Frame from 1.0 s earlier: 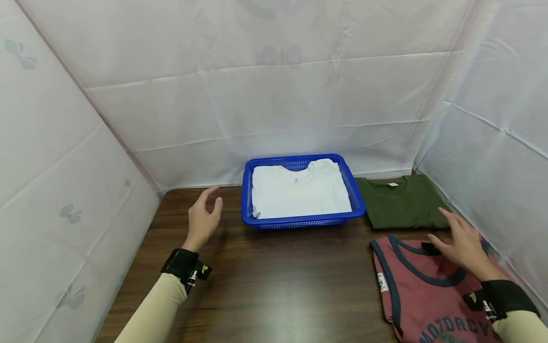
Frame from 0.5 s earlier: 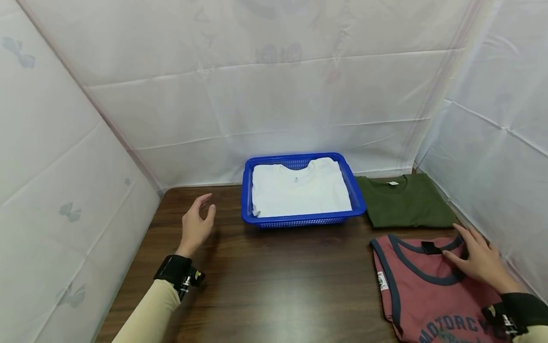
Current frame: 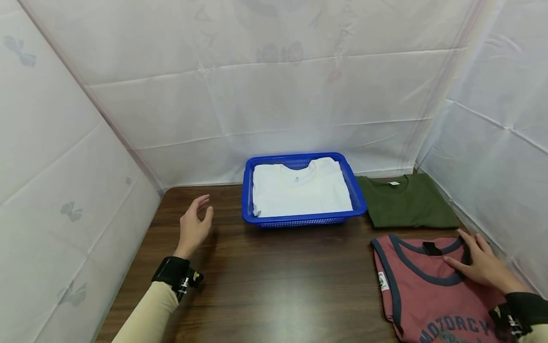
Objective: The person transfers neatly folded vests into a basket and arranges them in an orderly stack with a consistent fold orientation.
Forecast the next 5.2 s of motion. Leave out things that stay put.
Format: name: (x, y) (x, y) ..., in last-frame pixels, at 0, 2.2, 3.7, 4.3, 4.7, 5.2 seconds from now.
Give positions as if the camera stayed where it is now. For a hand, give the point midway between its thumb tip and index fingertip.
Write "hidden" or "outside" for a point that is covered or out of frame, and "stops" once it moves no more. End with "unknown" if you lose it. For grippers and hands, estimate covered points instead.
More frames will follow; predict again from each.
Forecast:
folded red vest with navy trim: (439, 293) hidden (365, 277) (343, 276) (323, 278) (314, 279)
left hand: (202, 202) (200, 212) (207, 224) (217, 230) (221, 233) (227, 238)

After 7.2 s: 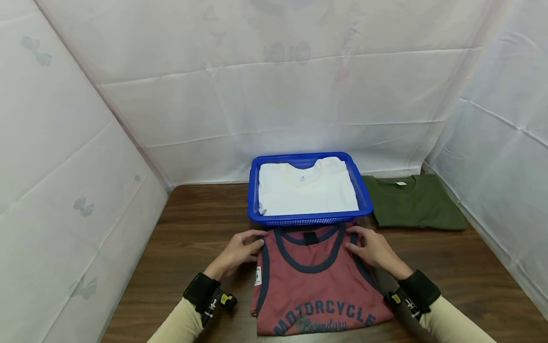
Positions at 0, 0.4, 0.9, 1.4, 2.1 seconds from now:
left hand: (258, 239) (264, 243) (265, 250) (264, 250) (260, 250)
right hand: (340, 240) (338, 240) (335, 243) (339, 245) (349, 248)

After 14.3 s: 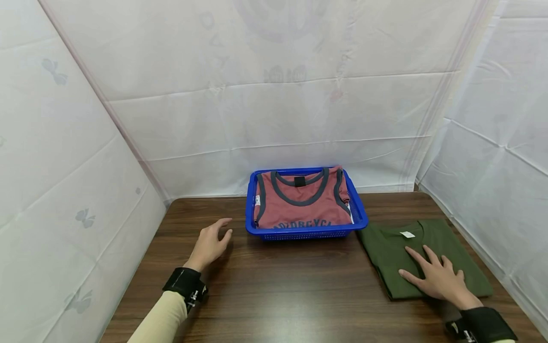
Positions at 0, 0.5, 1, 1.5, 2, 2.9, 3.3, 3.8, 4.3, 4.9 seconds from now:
folded dark green shirt: (422, 258) (424, 266) (423, 267) (421, 267) (421, 272) (397, 282) (382, 282) (363, 283) (347, 283) (329, 284)
left hand: (224, 226) (225, 226) (225, 228) (225, 228) (224, 229) (224, 230) (225, 231) (227, 235) (231, 241) (236, 245)
right hand: (399, 259) (405, 261) (422, 239) (421, 240) (420, 246) (404, 255) (392, 255) (378, 254) (365, 253) (348, 254)

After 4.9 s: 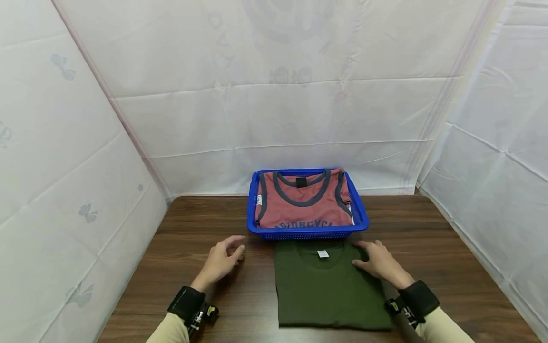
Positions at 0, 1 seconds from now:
folded dark green shirt: (329, 284) (314, 284)
right hand: (348, 255) (334, 254)

